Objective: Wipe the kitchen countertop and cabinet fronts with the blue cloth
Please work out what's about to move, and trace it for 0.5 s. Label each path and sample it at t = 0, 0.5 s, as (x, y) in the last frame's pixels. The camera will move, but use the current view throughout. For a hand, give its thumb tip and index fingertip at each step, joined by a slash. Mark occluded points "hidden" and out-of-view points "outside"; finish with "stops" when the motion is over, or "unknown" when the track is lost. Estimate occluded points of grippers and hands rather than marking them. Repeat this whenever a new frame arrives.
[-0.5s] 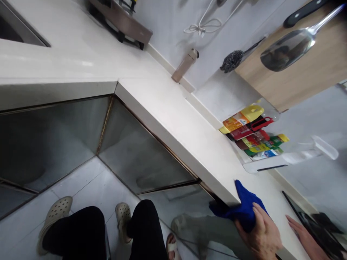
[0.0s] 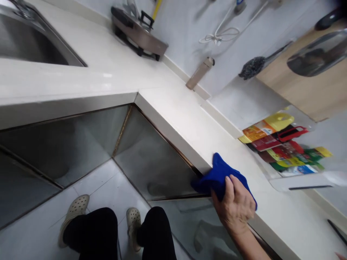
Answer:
blue cloth: (221, 181) (156, 117)
right hand: (212, 187)/(226, 177) (155, 124)/(154, 108)

